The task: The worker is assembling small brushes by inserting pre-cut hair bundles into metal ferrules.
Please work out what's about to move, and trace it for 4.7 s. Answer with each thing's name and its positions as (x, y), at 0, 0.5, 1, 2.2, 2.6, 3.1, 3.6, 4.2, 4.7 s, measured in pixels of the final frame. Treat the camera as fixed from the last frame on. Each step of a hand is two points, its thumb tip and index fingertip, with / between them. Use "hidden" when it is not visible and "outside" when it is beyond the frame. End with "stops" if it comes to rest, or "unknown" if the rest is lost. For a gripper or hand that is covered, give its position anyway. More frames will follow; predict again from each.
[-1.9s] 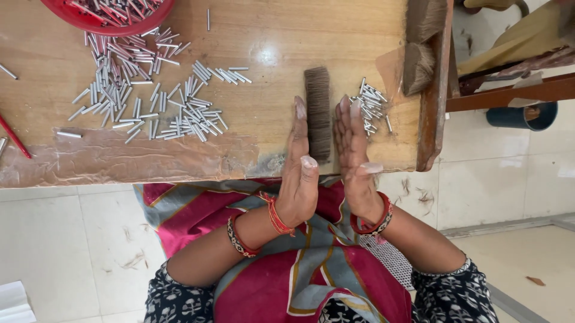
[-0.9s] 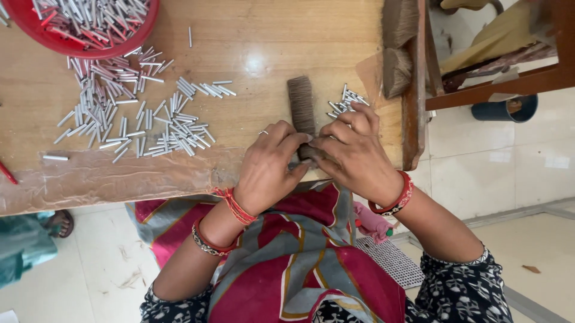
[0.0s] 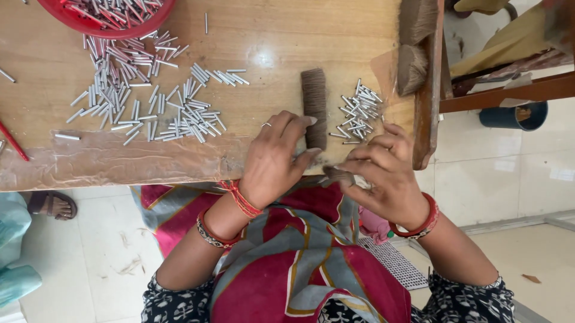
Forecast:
left hand: (314, 151)/(311, 122) (295, 149)/(304, 125) (303, 178)/(298, 123) (290, 192)/(291, 127) (319, 149)/(293, 95) (318, 152)/(330, 86) (316, 156)/(332, 82) (317, 159)/(333, 86) (316, 153)/(334, 87)
right hand: (343, 182)/(343, 166) (332, 164)/(329, 147) (355, 174)/(350, 116) (367, 198)/(360, 123) (334, 181)/(337, 151) (348, 180)/(326, 166) (328, 175)/(324, 168) (331, 178)/(323, 166) (327, 175)/(322, 167)

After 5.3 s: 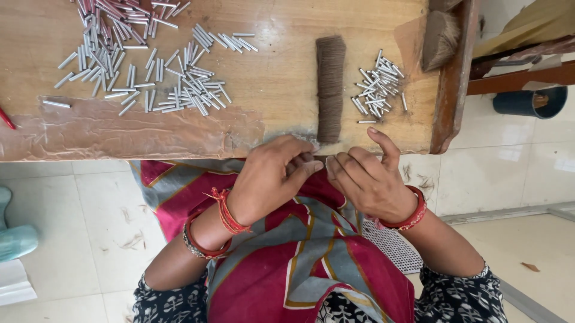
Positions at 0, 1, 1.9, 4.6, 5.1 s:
left hand: (315, 164)/(310, 150) (317, 173)/(319, 170) (232, 86)/(234, 80) (314, 145)/(311, 139) (323, 145)/(321, 141)
right hand: (334, 168)/(333, 159) (344, 178)/(338, 172) (338, 172)/(334, 164) unknown

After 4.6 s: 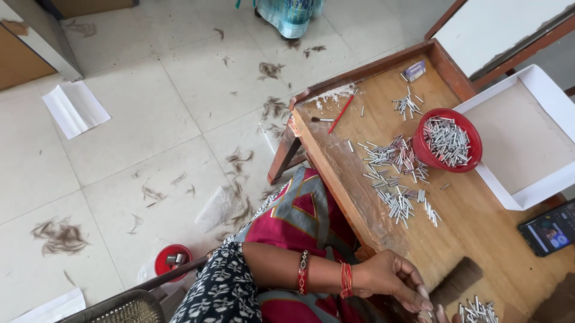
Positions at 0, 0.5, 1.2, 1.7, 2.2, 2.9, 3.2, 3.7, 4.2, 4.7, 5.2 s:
thin brown hair tuft: hidden hidden hidden hidden hidden hidden (436, 319) outside outside outside outside
left hand: (421, 302)/(418, 297) (423, 310)/(420, 307) (414, 264)/(422, 242) (453, 308)/(464, 281) (446, 308)/(454, 304) (451, 310)/(462, 304) (444, 306)/(446, 291) (418, 322)/(425, 322) outside (414, 226)/(417, 225) outside

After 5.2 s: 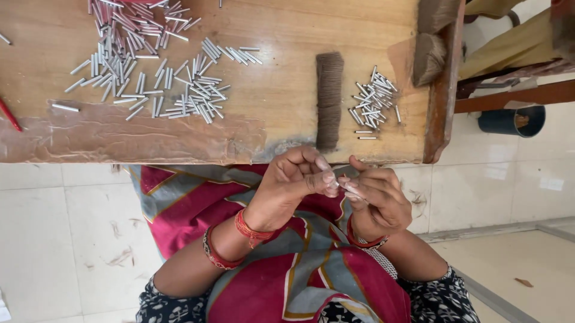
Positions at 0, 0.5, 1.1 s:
right hand: (347, 188)/(348, 181) (344, 189)/(349, 183) (344, 183)/(340, 168)

